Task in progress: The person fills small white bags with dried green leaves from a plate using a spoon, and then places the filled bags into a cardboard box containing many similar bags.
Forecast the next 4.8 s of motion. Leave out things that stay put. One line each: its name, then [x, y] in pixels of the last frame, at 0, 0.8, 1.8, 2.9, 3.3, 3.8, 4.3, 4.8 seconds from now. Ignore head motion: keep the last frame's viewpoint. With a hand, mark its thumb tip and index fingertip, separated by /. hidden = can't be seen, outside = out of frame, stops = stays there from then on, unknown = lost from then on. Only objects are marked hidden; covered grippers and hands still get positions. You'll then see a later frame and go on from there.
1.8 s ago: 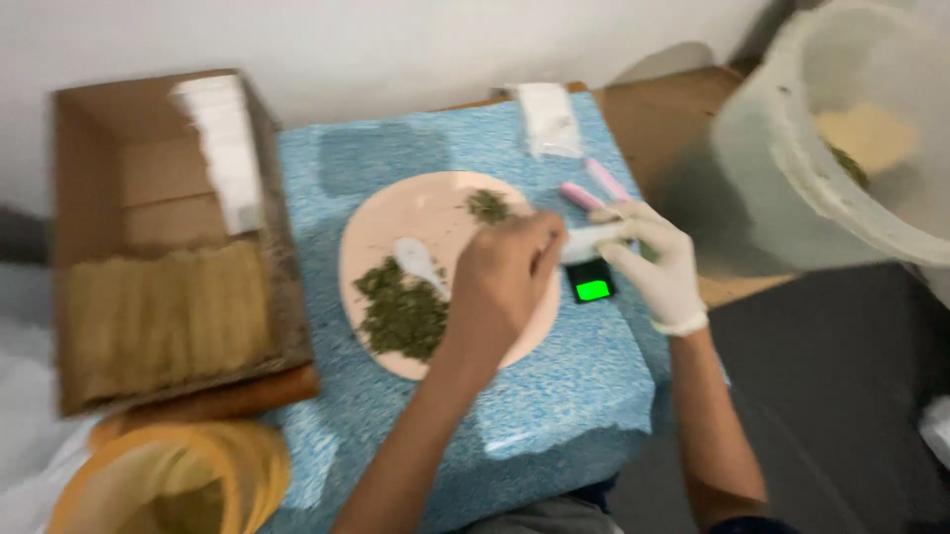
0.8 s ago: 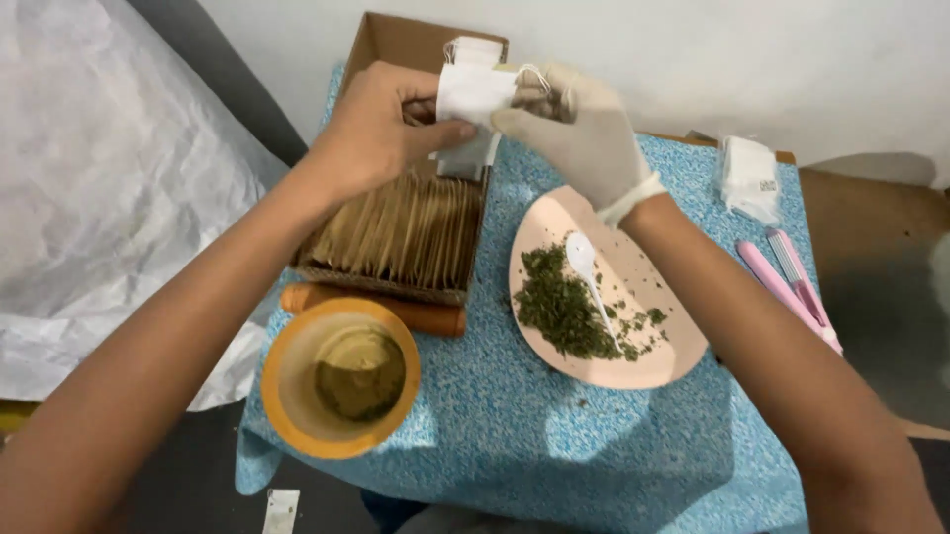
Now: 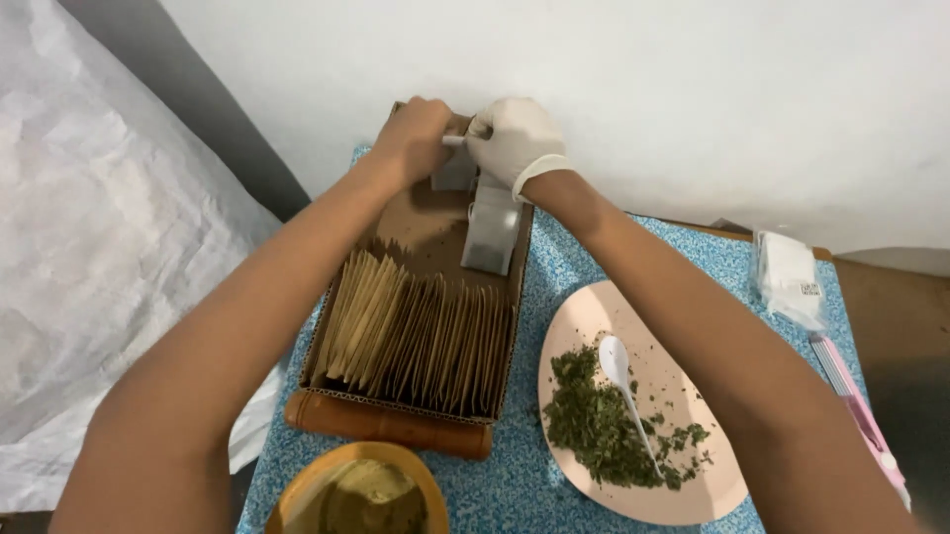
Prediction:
filled white tea bag: [454, 163] [458, 163] [456, 149] [469, 154] stops
left hand: [437, 149]/[432, 153] [411, 128]/[428, 137] [408, 117]/[418, 118] [659, 308]/[646, 292] [877, 256]/[896, 281] [793, 303]/[783, 305] [803, 281]/[794, 296] [809, 288]/[838, 273]
right hand: [483, 140]/[483, 166] [501, 147]/[497, 162] [496, 126]/[491, 130] [899, 328]/[910, 308] [896, 328]/[897, 324] [817, 335]/[832, 336] [813, 333]/[820, 332] [817, 326]/[830, 309]

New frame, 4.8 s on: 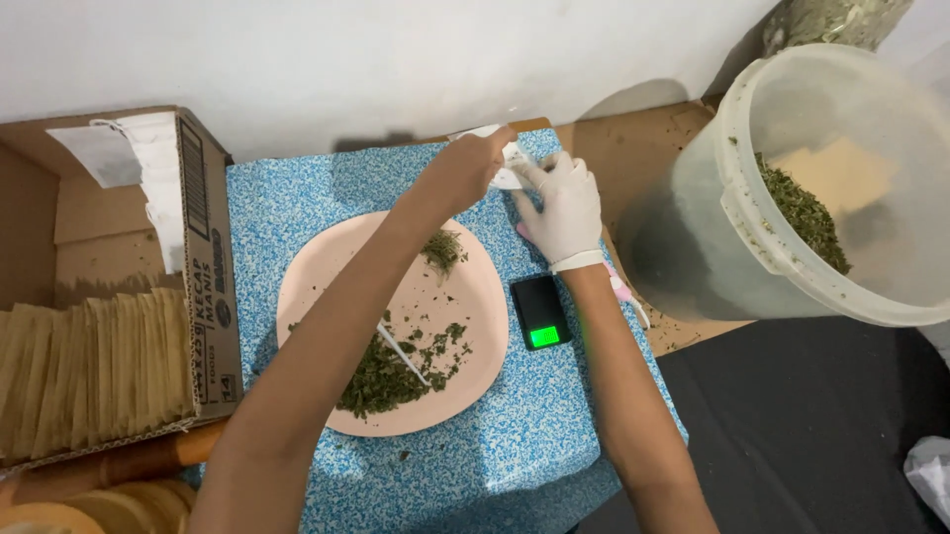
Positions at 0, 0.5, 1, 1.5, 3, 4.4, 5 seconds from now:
white drawstring tea bag: hidden hidden hidden [521, 178] [378, 288] [331, 284] [315, 293]
left hand: [491, 163]/[512, 140] [483, 174]/[503, 161] [487, 173]/[502, 160] [485, 200]/[509, 165] [351, 295]/[325, 254] [326, 324]/[320, 305] [328, 334]/[314, 296]
right hand: [517, 194]/[516, 175] [513, 209]/[519, 203] [514, 204]/[519, 202] [555, 177]/[539, 172] [412, 283]/[408, 277] [342, 326]/[334, 313] [332, 335]/[329, 323]

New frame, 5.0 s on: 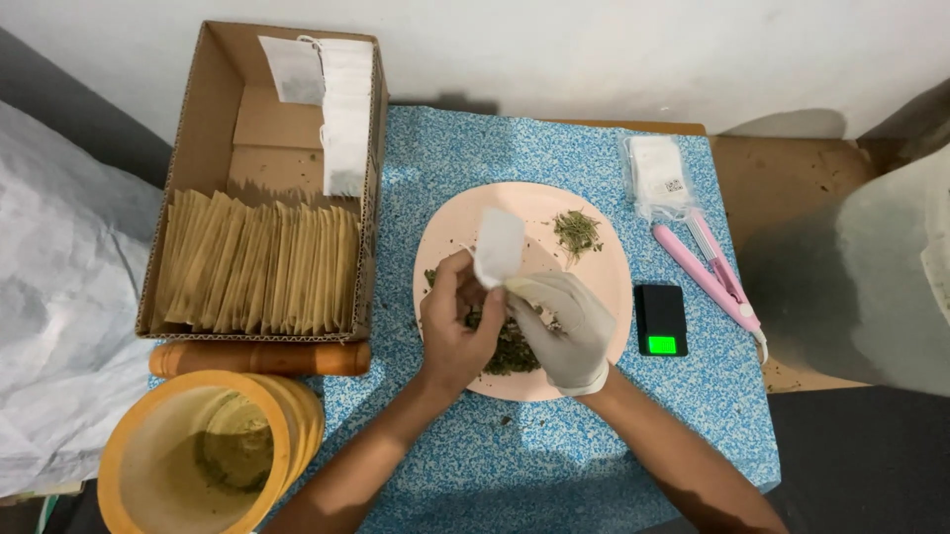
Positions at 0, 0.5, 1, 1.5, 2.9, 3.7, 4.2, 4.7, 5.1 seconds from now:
white drawstring tea bag: [497, 246] [508, 258] [490, 259] [511, 280] [481, 266] [485, 271] stops
left hand: [497, 288]/[490, 249] [480, 276]/[470, 223] [486, 280]/[493, 233] [509, 285]/[466, 216] [482, 259]/[464, 307] [473, 274]/[474, 281] [482, 266]/[481, 263] [481, 262]/[468, 307] [477, 258]/[469, 278]
right hand: [504, 290]/[510, 279] [504, 289]/[503, 285] [540, 279]/[549, 255] [543, 262]/[539, 256] [486, 318]/[497, 296] [494, 299]/[486, 297] [480, 318]/[478, 317] [506, 286]/[514, 276] [482, 307]/[482, 307]

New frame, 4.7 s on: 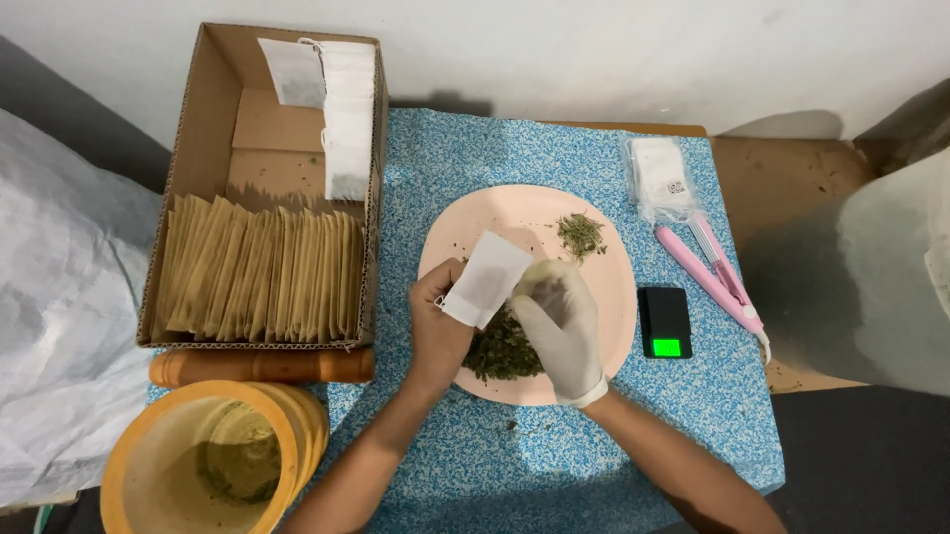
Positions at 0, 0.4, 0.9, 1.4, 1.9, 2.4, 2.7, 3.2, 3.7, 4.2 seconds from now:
white drawstring tea bag: [487, 279] [491, 280] [494, 286] [493, 281] [515, 309] [532, 303] [557, 302] [543, 328] [494, 277] [482, 268]
left hand: [488, 267]/[475, 313] [484, 264]/[476, 284] [488, 272]/[476, 254] [461, 260]/[483, 249] [497, 293]/[516, 283] [518, 309]/[512, 253] [571, 349]/[558, 269] [563, 341]/[560, 291] [512, 290]/[492, 240] [502, 279]/[471, 232]
right hand: [512, 291]/[521, 281] [488, 312]/[488, 312] [484, 310]/[478, 313] [485, 312]/[481, 304] [543, 274]/[521, 250] [560, 258]/[547, 263] [561, 245]/[535, 242] [558, 260]/[524, 247] [508, 320]/[522, 308] [530, 311]/[536, 297]

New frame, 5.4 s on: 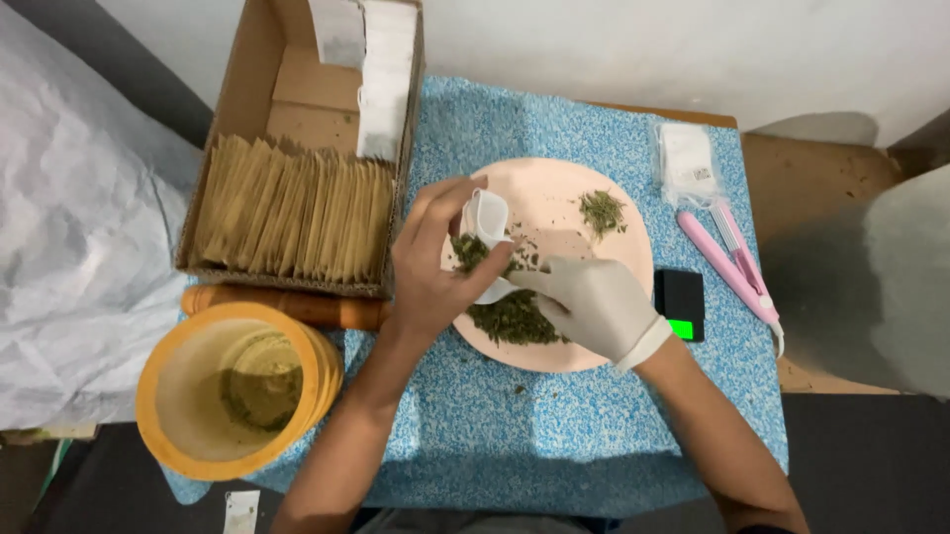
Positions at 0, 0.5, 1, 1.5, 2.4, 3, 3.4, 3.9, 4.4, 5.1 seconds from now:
white drawstring tea bag: [485, 218] [497, 218] [505, 218] [502, 223] [483, 253] [490, 254] [497, 259] [499, 260] stops
white plastic spoon: [512, 286] [544, 263] [544, 226] [543, 239] [544, 283] [576, 217] [556, 223] [572, 201] [588, 194] [585, 189]
left hand: [511, 234]/[481, 181] [518, 239]/[497, 177] [528, 239]/[514, 177] [520, 238]/[510, 178] [503, 266]/[488, 217] [511, 271]/[494, 217] [517, 276]/[503, 221] [518, 281]/[508, 225] stops
right hand: [539, 287]/[519, 278] [570, 275]/[557, 273] [565, 256]/[543, 248] [563, 262]/[545, 262] [560, 287]/[537, 287] [584, 242]/[582, 233] [554, 249]/[554, 244] [572, 235]/[575, 229] [591, 230]/[596, 232] [586, 230]/[585, 232]

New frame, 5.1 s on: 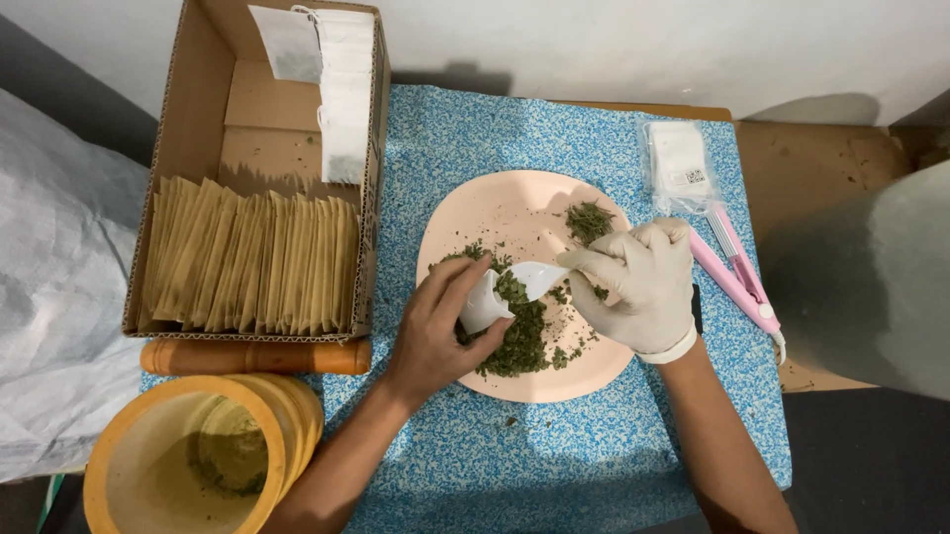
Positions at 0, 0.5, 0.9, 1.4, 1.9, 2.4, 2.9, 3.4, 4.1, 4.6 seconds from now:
white drawstring tea bag: [482, 303] [489, 308] [490, 312] [496, 304] [499, 301] [486, 297] [495, 314] [508, 319] [505, 316] [500, 323]
white plastic spoon: [557, 273] [549, 280] [543, 284] [540, 281] [528, 289] [530, 295] [539, 299] [534, 305] [529, 305] [548, 319]
left hand: [504, 321]/[490, 262] [508, 323]/[500, 267] [510, 322]/[505, 273] [512, 322]/[501, 270] [516, 316]/[510, 273] [515, 318]/[517, 278] [519, 336]/[510, 275] [528, 339]/[527, 285] [520, 332]/[519, 288] [520, 336]/[507, 288]
right hand: [571, 263]/[570, 266] [563, 265]/[563, 270] [560, 272]/[565, 283] [560, 267]/[555, 274] [553, 274]/[558, 292] [548, 278]/[543, 282] [556, 282]/[560, 292] [554, 289]/[561, 303] [543, 294]/[543, 301] [548, 309]/[541, 300]

